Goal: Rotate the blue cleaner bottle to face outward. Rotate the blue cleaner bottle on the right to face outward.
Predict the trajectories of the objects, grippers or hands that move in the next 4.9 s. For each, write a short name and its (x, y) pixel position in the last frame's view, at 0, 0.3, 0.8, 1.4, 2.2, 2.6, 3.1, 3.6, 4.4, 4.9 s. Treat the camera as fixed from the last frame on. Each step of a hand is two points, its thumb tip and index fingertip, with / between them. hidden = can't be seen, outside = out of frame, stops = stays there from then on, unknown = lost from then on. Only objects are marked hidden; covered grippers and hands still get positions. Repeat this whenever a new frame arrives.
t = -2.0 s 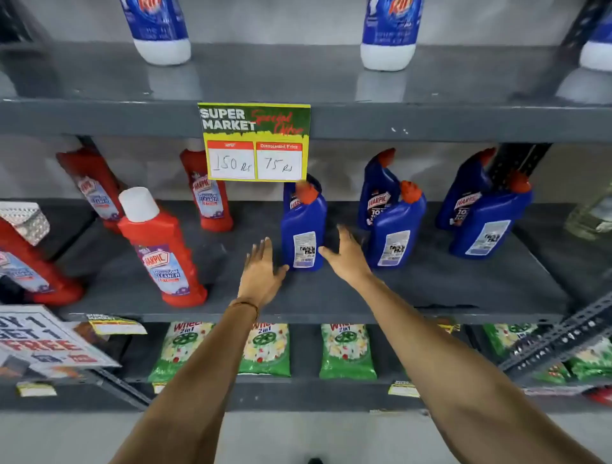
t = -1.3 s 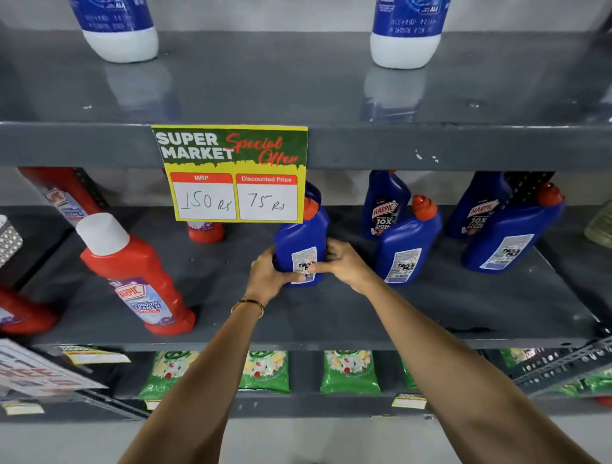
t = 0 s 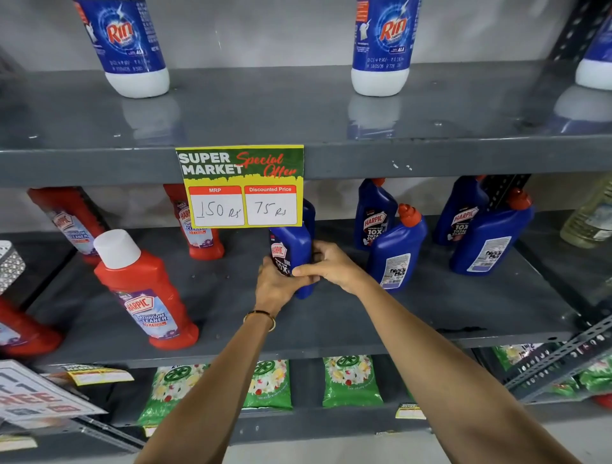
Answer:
left hand: (321, 276)/(288, 259) (304, 295)/(283, 273) (293, 299)/(275, 274) (284, 307)/(272, 299) (393, 287)/(375, 259) (399, 276)/(373, 254) (401, 289)/(396, 270) (418, 287)/(392, 264) (394, 292)/(370, 276) (395, 299)/(372, 297)
right hand: (292, 274)/(293, 251) (303, 270)/(302, 249) (303, 281)/(302, 260) (344, 292)/(348, 278) (406, 280)/(402, 259) (402, 266)/(398, 241) (396, 273)/(391, 250) (409, 273)/(399, 249) (408, 275)/(399, 249) (431, 274)/(438, 252)

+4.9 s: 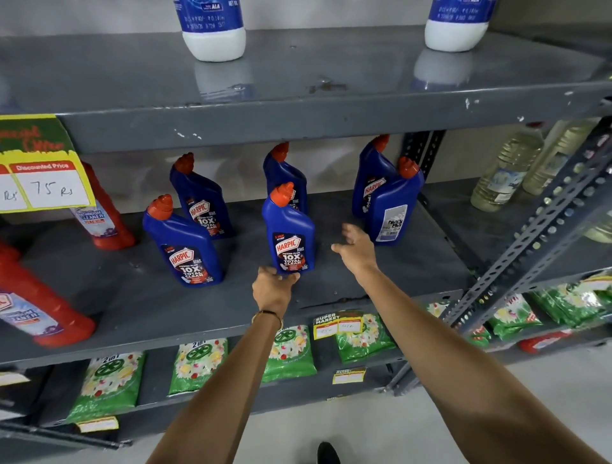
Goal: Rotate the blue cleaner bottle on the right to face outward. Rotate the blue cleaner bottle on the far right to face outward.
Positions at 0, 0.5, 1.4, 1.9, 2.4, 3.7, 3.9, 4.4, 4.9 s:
blue Harpic cleaner bottle: (394, 205) (394, 205) (391, 204) (397, 201) (398, 216) (389, 215) (388, 215) (401, 236) (410, 247)
left hand: (298, 273)/(279, 274) (369, 260)/(348, 249) (392, 232)/(374, 218) (395, 237)/(377, 222) (399, 250)/(399, 229) (383, 241)/(371, 237) (383, 243)/(374, 240) (389, 265)/(380, 265) (396, 279)/(384, 276)
right hand: (332, 247)/(343, 225) (392, 235)/(415, 221) (397, 222)/(395, 206) (384, 221)/(389, 200) (401, 234)/(380, 222) (403, 240)/(399, 229) (399, 239)/(395, 232) (412, 259)/(408, 253) (422, 272)/(417, 266)

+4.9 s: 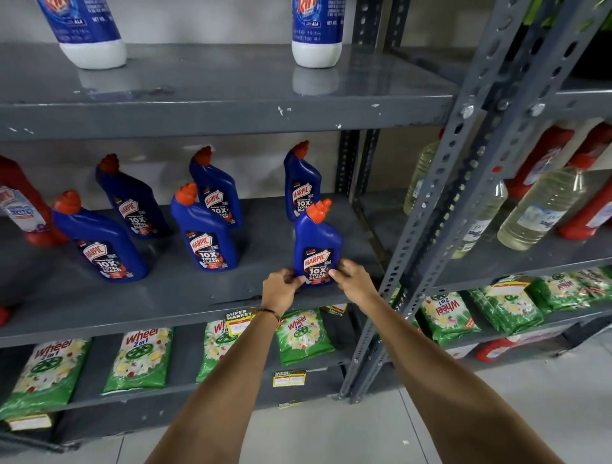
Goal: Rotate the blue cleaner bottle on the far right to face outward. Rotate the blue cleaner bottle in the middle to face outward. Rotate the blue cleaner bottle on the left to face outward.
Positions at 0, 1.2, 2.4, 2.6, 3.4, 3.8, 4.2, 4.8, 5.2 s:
blue Harpic cleaner bottle: (100, 243) (100, 243) (100, 243) (100, 243) (100, 243) (100, 243) (100, 243) (104, 244) (96, 261)
blue Harpic cleaner bottle: (205, 233) (205, 233) (210, 246) (211, 253) (214, 259) stops
left hand: (304, 277)/(297, 275) (193, 283)/(185, 277) (201, 276)/(199, 273) (201, 285)/(197, 283) (193, 294)/(184, 284) (118, 297)/(115, 291) (84, 290)/(84, 295) (94, 274)/(100, 263) (87, 288)/(91, 279)
right hand: (329, 271)/(329, 267) (269, 289)/(288, 282) (229, 270)/(235, 256) (230, 278)/(235, 265) (227, 284)/(247, 271) (201, 296)/(219, 295) (142, 282)/(165, 275) (122, 266)/(141, 257) (119, 282)/(136, 275)

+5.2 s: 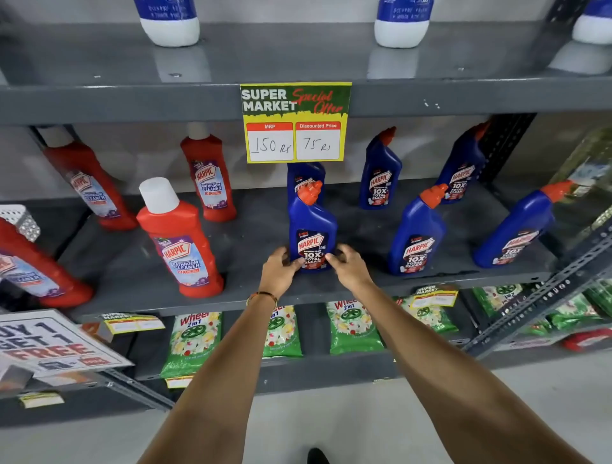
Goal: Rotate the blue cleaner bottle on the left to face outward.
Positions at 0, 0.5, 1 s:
right hand: (326, 254)/(331, 249) (330, 265)/(334, 260) (333, 266)/(342, 256)

